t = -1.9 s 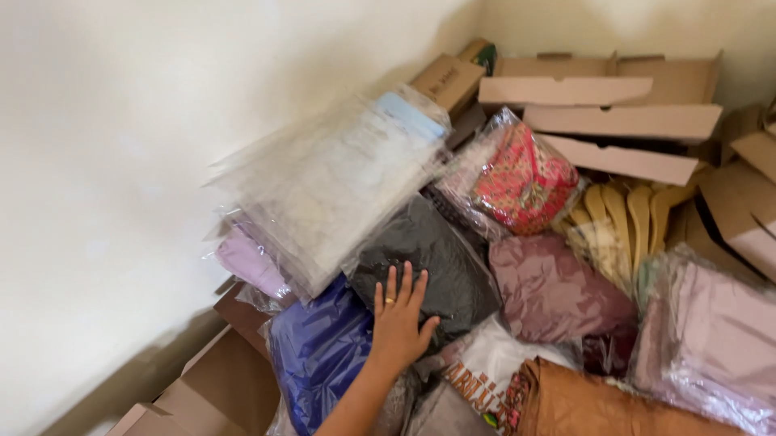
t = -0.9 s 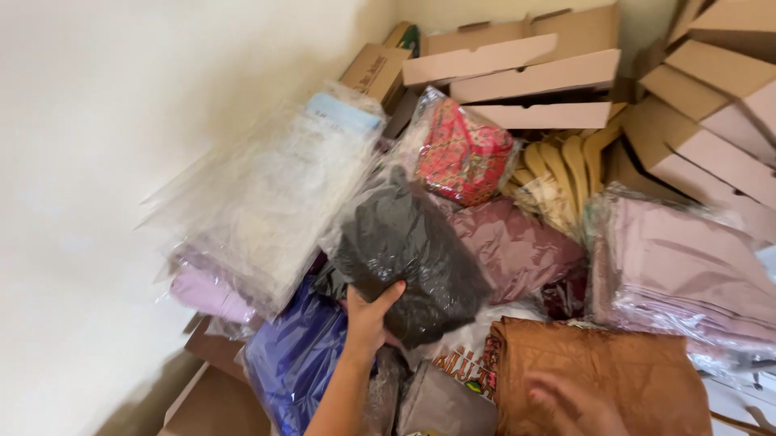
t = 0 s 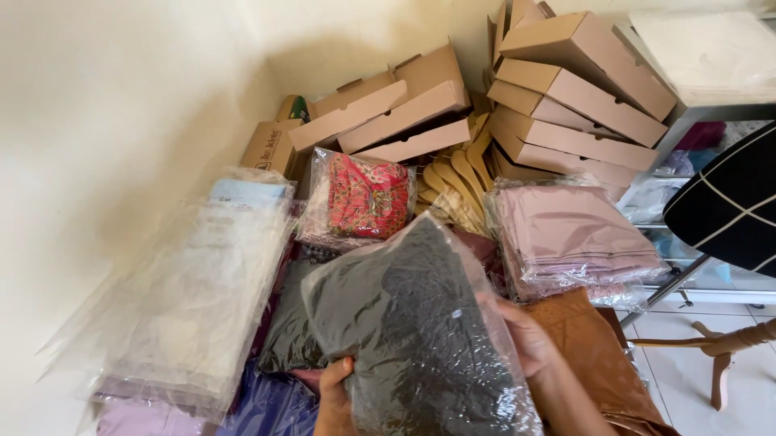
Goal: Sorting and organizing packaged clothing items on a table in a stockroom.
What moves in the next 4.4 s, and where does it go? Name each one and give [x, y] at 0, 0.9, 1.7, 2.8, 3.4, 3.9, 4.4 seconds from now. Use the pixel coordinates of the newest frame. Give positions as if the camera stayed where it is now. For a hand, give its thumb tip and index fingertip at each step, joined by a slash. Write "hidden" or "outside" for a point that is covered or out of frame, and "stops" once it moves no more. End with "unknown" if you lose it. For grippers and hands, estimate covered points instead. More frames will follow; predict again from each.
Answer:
black folded garment: [415, 333] [434, 345] [643, 300] [601, 410] stops
clear plastic bag: [415, 329] [468, 351] [373, 262] [475, 302] [479, 310] [492, 295] [525, 290]
left hand: [346, 361]/[362, 335] [368, 369]/[372, 330] [276, 308]/[297, 283] [312, 304]/[328, 283] [371, 375]/[399, 340] [394, 384]/[396, 353] [438, 356]/[439, 314]
right hand: [495, 302]/[487, 298] [533, 322]/[535, 265] [681, 292]/[669, 269] [629, 355]/[613, 326] [601, 275]/[596, 269] [623, 266]/[621, 260] [528, 362]/[521, 320]

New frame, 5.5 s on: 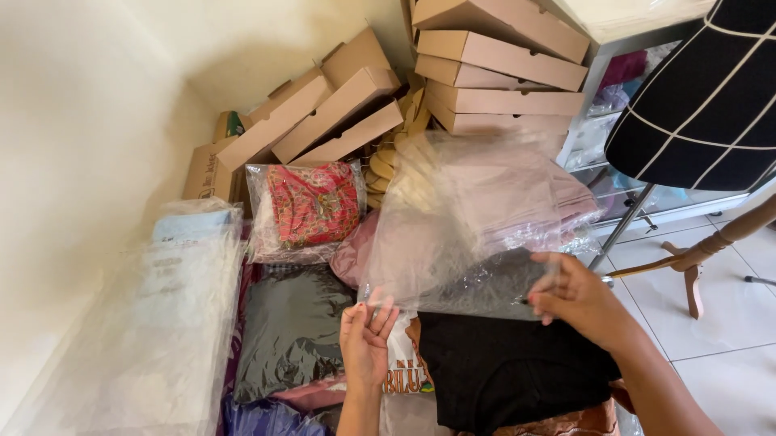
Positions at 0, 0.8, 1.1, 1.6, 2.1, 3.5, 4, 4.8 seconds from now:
clear plastic bag: [473, 230] [519, 260] [501, 280] [487, 231] [467, 240] [359, 288] [114, 280] [136, 321]
left hand: [361, 309]/[364, 310] [411, 283]/[428, 279] [391, 248]/[399, 249] [393, 257]/[412, 257] [430, 317]/[421, 286] [317, 336]/[295, 308] [135, 363]/[108, 359] [189, 430]/outside
right hand: [538, 298]/[535, 259] [490, 368]/[478, 354] [514, 390]/[504, 374] [511, 332]/[509, 327] [449, 366]/[444, 355] unknown

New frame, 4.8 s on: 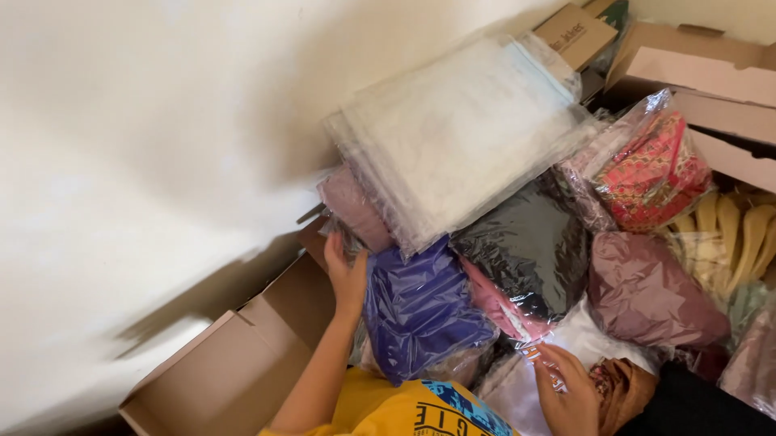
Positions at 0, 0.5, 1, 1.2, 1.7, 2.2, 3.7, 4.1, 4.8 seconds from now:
blue folded garment: [422, 309] [429, 336] [428, 337] [426, 340] [458, 365] [555, 320] [649, 381] [643, 395] outside
clear plastic bag: [422, 309] [429, 336] [428, 336] [426, 340] [458, 366] [559, 328] [654, 391] [640, 401] [535, 219]
left hand: [364, 251]/[333, 235] [390, 320]/[379, 320] [397, 320]/[390, 315] [394, 326]/[393, 316] [394, 361]/[404, 331] [466, 311]/[490, 292] [505, 300]/[541, 298] [506, 289]/[527, 296] [403, 221]/[418, 214]
right hand: [538, 362]/[541, 348] [440, 249]/[457, 224] [438, 261]/[448, 233] [481, 292]/[489, 269] [550, 349]/[533, 339] [550, 408]/[548, 397] [628, 407]/[640, 389] [659, 426]/[672, 393] outside

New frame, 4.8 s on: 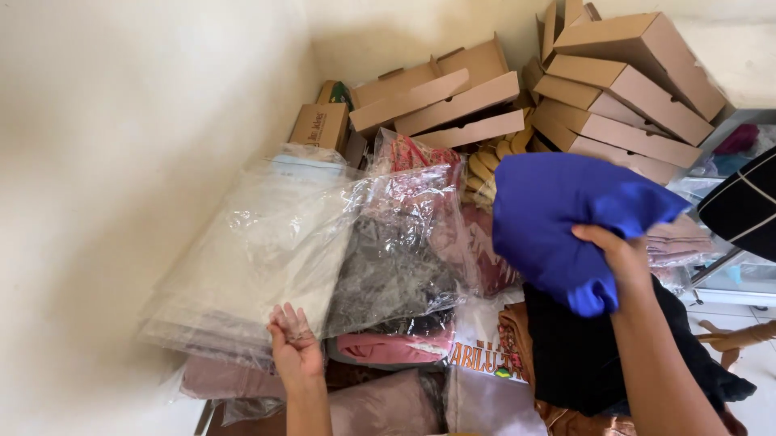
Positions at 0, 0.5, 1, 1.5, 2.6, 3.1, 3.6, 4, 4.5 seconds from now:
blue folded garment: [576, 224] [478, 254] [490, 246] stops
clear plastic bag: [352, 248] [380, 246] [405, 240] [460, 234] [436, 241] [431, 238] [448, 243] [448, 249] [441, 253]
left hand: [268, 327]/[276, 311] [286, 330]/[290, 316] [302, 318]/[306, 306] [353, 310]/[358, 303] [364, 298]/[364, 287] [356, 302]/[365, 288] [403, 320]/[415, 304] [374, 285]/[371, 274] [346, 237]/[354, 232]
right hand: [578, 231]/[594, 200] [519, 275]/[524, 238] [500, 312]/[493, 297] [567, 240]/[570, 235] [500, 295]/[495, 286] [501, 307]/[497, 306] [444, 327]/[437, 328] [458, 330]/[457, 338] [462, 345]/[464, 355]

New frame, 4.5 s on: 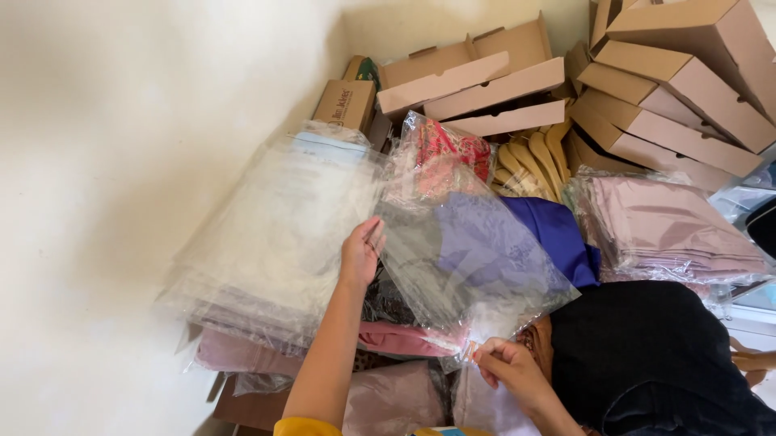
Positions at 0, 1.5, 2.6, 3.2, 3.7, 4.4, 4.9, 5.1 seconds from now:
clear plastic bag: [467, 254] [415, 255] [270, 226] stops
bagged dusty pink garment: [390, 397] [390, 397] [390, 397] [357, 393] [354, 403] [397, 364] [473, 322] [566, 273]
left hand: [367, 223]/[376, 218] [383, 309]/[381, 285] [231, 394]/[202, 383] [332, 403]/[286, 397] [338, 403]/[320, 392] [336, 361]/[334, 338] [378, 314]/[381, 299] [378, 312]/[380, 294]
right hand: [477, 354]/[478, 364] [451, 345]/[442, 332] [364, 290]/[368, 269] [402, 364]/[399, 340] [387, 396]/[380, 348] [455, 349]/[463, 312] [526, 330]/[522, 304] [589, 297]/[603, 269]

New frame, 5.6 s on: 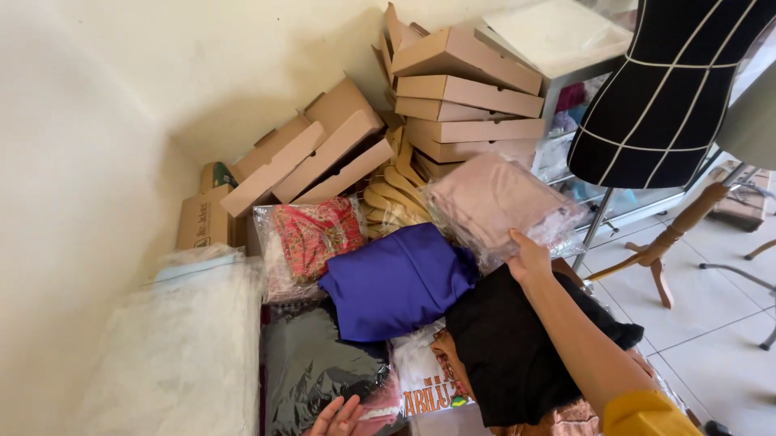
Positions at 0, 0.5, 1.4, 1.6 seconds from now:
bagged dusty pink garment: [503, 206] [486, 221] stops
bagged dark gray garment: [318, 363] [318, 363] [307, 363] [303, 351]
right hand: [512, 231]/[518, 223] [515, 271]/[551, 248] outside outside

